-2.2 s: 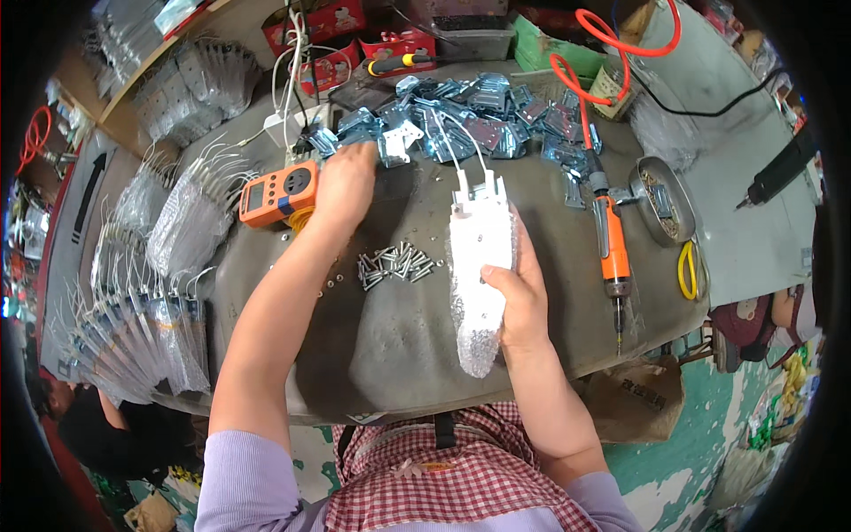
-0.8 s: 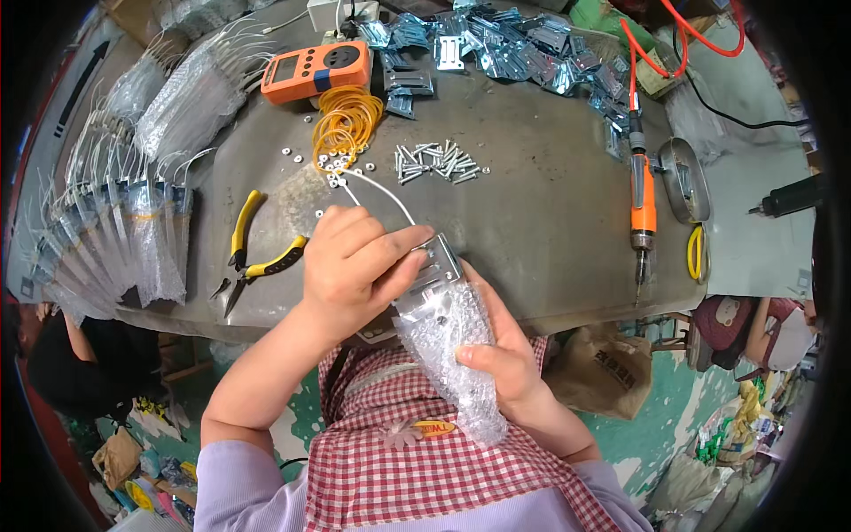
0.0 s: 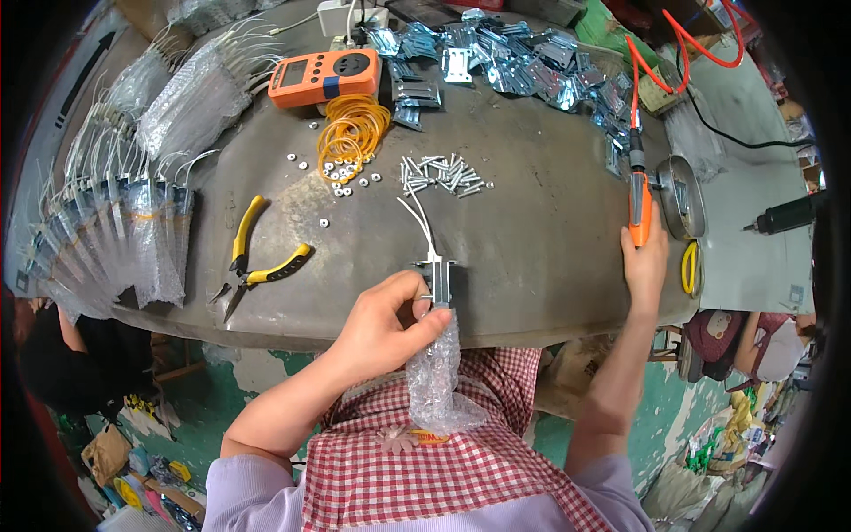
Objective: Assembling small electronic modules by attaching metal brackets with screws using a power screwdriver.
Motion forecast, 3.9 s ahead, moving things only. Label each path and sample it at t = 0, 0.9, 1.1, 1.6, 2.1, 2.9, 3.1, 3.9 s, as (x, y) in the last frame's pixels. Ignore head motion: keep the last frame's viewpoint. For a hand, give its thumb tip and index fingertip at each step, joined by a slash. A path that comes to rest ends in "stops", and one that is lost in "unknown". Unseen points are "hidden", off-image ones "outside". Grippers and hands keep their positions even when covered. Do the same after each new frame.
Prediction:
orange power screwdriver: (640, 207) (581, 282) (580, 285) (567, 290) (570, 291) (570, 289) (569, 291) (562, 289)
blue-silver metal bracket: (433, 282) (422, 289) (415, 295) stops
left hand: (440, 317)/(416, 317) (431, 327)/(405, 322) (425, 333)/(401, 322) (397, 304)/(389, 284) (347, 299)/(361, 274) (400, 319)/(402, 307) (403, 317)/(406, 304) (434, 334)/(403, 320)
right hand: (628, 233)/(652, 206) (610, 280)/(595, 249) (615, 289)/(595, 243) (597, 287)/(575, 252) (595, 291)/(578, 253) (594, 289)/(576, 259) (593, 290)/(576, 260) (587, 292)/(571, 262)

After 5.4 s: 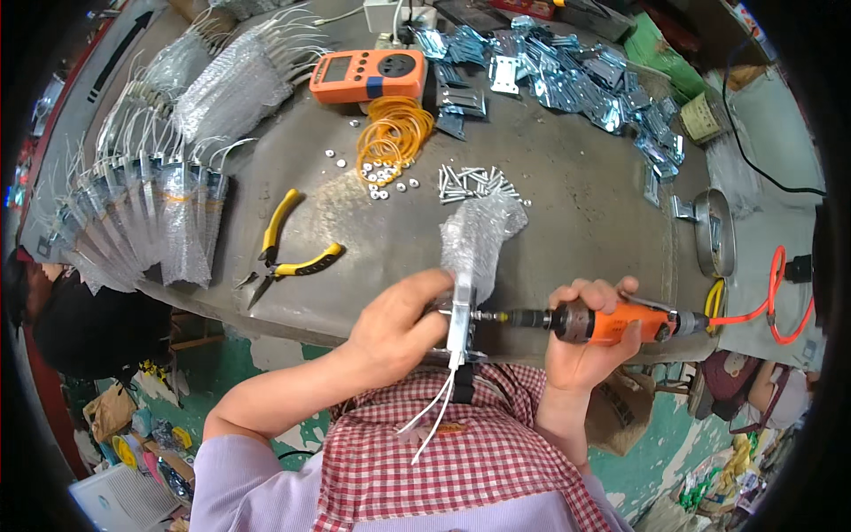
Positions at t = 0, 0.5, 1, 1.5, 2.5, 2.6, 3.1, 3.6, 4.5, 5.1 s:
orange power screwdriver: (612, 322) (600, 324) (600, 323) (599, 341) (598, 338) (596, 335) (684, 249) (669, 227) stops
bubble-wrapped module with white wires: (468, 275) (470, 271) (467, 272) (469, 272) (469, 271) (466, 269) (441, 254) (451, 248) (476, 231) (527, 271)
left hand: (438, 328)/(439, 313) (396, 175)/(408, 163) (431, 313)/(435, 304) (434, 321)/(439, 313) (463, 349)/(434, 315) (463, 346)/(434, 316) (407, 275)/(389, 202) (439, 274)/(428, 206) (415, 316)/(411, 258) (384, 180)/(379, 171)
right hand: (646, 329)/(636, 281) (622, 327)/(614, 288) (625, 325)/(612, 285) (620, 345)/(615, 309) (616, 341)/(608, 307) (618, 337)/(608, 302) (657, 259)/(674, 245) (439, 325)/(462, 275) (490, 332)/(540, 251) (568, 313)/(575, 279)

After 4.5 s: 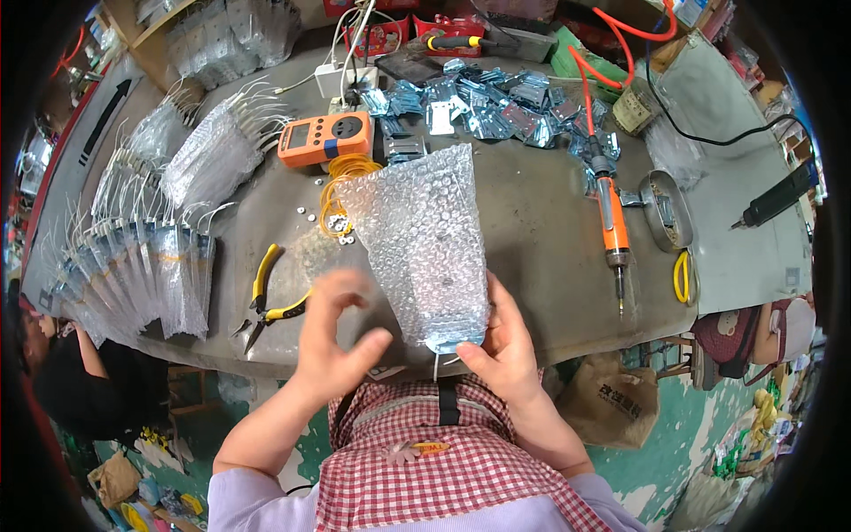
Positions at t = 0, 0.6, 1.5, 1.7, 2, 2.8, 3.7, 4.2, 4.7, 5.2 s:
bubble-wrapped module with white wires: (433, 259) (489, 288) (409, 269) (428, 245) (489, 212) (373, 362) (174, 280) stops
bubble-wrapped module with white wires: hidden hidden hidden hidden hidden hidden hidden (207, 156) (225, 158) (352, 358)
bubble-wrapped module with white wires: hidden hidden hidden hidden hidden hidden hidden hidden (259, 170) (251, 209)
blue-silver metal bracket: (406, 149) (406, 149) (406, 149) (406, 149) (406, 149) (406, 149) (411, 149) (422, 205) (441, 297) (456, 293)
yellow rubber band: hidden hidden hidden (448, 305) (472, 288) hidden (164, 257) (173, 251) stops
left hand: (390, 335)/(379, 286) (351, 229)/(346, 222) (382, 345)/(404, 296) (405, 355)/(425, 341) (328, 370)/(414, 350) (307, 368)/(396, 345) (205, 299)/(152, 284) (207, 194)/(179, 157) (271, 205)/(231, 160) (379, 389)/(347, 297)
right hand: (458, 341)/(493, 266) (532, 317)/(530, 285) (449, 291)/(454, 259) (472, 287)/(477, 246) (511, 280)/(509, 236) (438, 362)/(420, 328) (429, 161)/(430, 153) (465, 206)/(464, 198) (434, 315)/(429, 285) (379, 361)/(364, 329)

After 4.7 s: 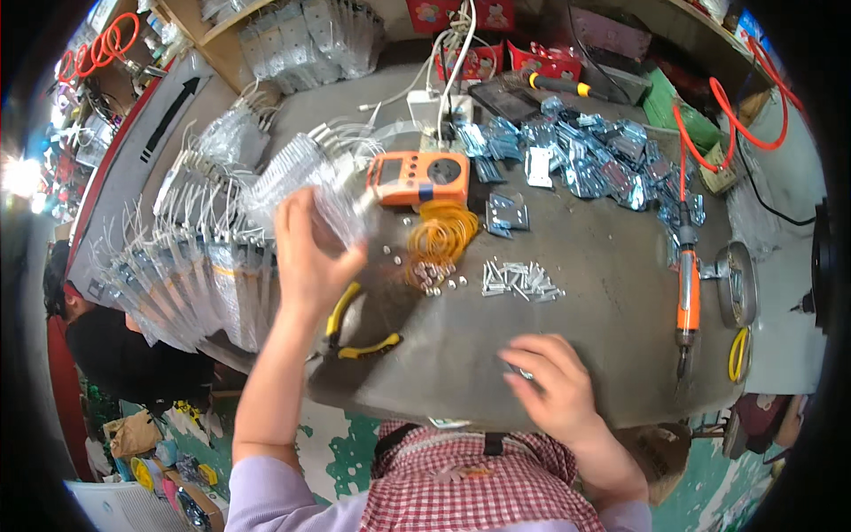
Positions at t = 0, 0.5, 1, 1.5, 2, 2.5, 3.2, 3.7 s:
bubble-wrapped module with white wires: (303, 186) (420, 410) (460, 442) (452, 445) (451, 443) (446, 442) (482, 439) (454, 394)
bubble-wrapped module with white wires: (340, 202) (331, 238) stops
blue-silver metal bracket: (520, 370) (536, 370) (536, 370) (536, 370) (536, 370) (536, 370) (488, 410) (453, 352)
left hand: (352, 241)/(310, 190) (441, 439)/(425, 350) (472, 423)/(493, 407) (448, 432)/(459, 420) (441, 478)/(423, 475) (445, 442)/(461, 437) (492, 430)/(513, 423) (437, 360)/(476, 365)
right hand: (508, 381)/(511, 354) (446, 415)/(438, 385) (549, 365)/(567, 373) (472, 443)/(490, 439) (473, 460)/(486, 458) (482, 455)/(498, 448) (507, 397)/(518, 392) (545, 311)/(541, 301)

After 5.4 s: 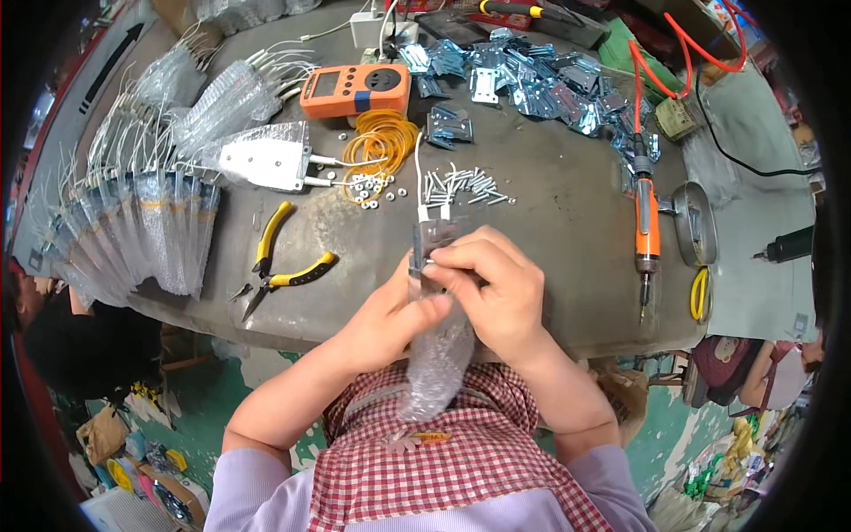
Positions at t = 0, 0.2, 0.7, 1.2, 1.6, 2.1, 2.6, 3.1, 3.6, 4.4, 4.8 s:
orange power screwdriver: (646, 222) (646, 222) (646, 222) (646, 222) (646, 222) (646, 222) (632, 303) (627, 325) (617, 329) (606, 327) (606, 323)
bubble-wrapped module with white wires: (440, 317) (463, 274) (564, 245) (503, 345) (489, 359) (472, 365) (473, 361) stops
blue-silver metal bracket: (436, 246) (452, 193) hidden hidden hidden (493, 301) (490, 308) (486, 308) stops
blue-silver metal bracket: (451, 125) (451, 125) (470, 161) (466, 282) (473, 299) (482, 300) (479, 307) (472, 304) (474, 299) (457, 304) (461, 304)
small silver nut: (512, 201) (512, 201) (512, 201) (512, 201) (512, 201) (512, 201) (512, 201) (512, 201) (512, 201) (517, 199) (451, 316)
left hand: (441, 299)/(445, 249) (486, 249)/(471, 212) (448, 179)/(463, 173) (451, 269)/(451, 255) (458, 280)/(468, 260) (485, 321)/(464, 330) (475, 313)/(461, 327) (470, 311)/(456, 326) (474, 301)/(453, 291) (499, 199)/(508, 191) (441, 319)/(441, 308)
right hand: (434, 277)/(438, 253) (453, 282)/(462, 208) (580, 233)/(575, 178) (510, 341)/(506, 279) (502, 372)/(486, 298) (589, 282)/(611, 254) (639, 306)/(632, 267) (646, 327)/(636, 292) (631, 342)/(629, 301) (619, 334)/(614, 298) (623, 327)/(618, 292)

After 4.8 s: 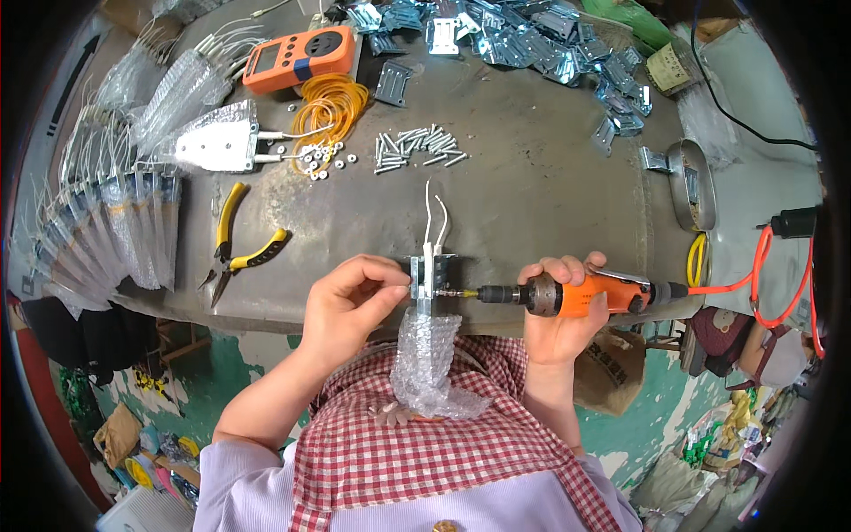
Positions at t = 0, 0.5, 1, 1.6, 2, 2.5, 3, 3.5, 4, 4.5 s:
blue-silver metal bracket: (440, 275) (442, 279) (445, 278) (446, 277) (447, 277) (454, 280) (449, 280) (446, 280) (431, 276) (417, 274)
blue-silver metal bracket: (416, 277) (428, 279) (428, 277) (433, 277) (430, 278) (440, 279) (435, 281) (433, 281) (415, 278) hidden
small silver nut: (410, 289) (419, 296) (418, 292) (419, 289) (421, 293) (433, 295) hidden hidden hidden hidden
left hand: (399, 292)/(399, 281) (412, 304)/(412, 289) (414, 305)/(407, 292) (416, 301)/(416, 277) (415, 300)/(417, 289) (425, 304)/(426, 293) (450, 328)/(411, 306) (453, 330)/(414, 308) (435, 330)/(402, 306) (413, 325)/(401, 296)
right hand: (604, 300)/(599, 259) (612, 300)/(603, 260) (611, 303)/(606, 260) (615, 302)/(607, 259) (616, 300)/(607, 259) (611, 297)/(603, 262) (605, 296)/(597, 259) (603, 295)/(595, 257) (625, 313)/(620, 265) (604, 304)/(600, 256)

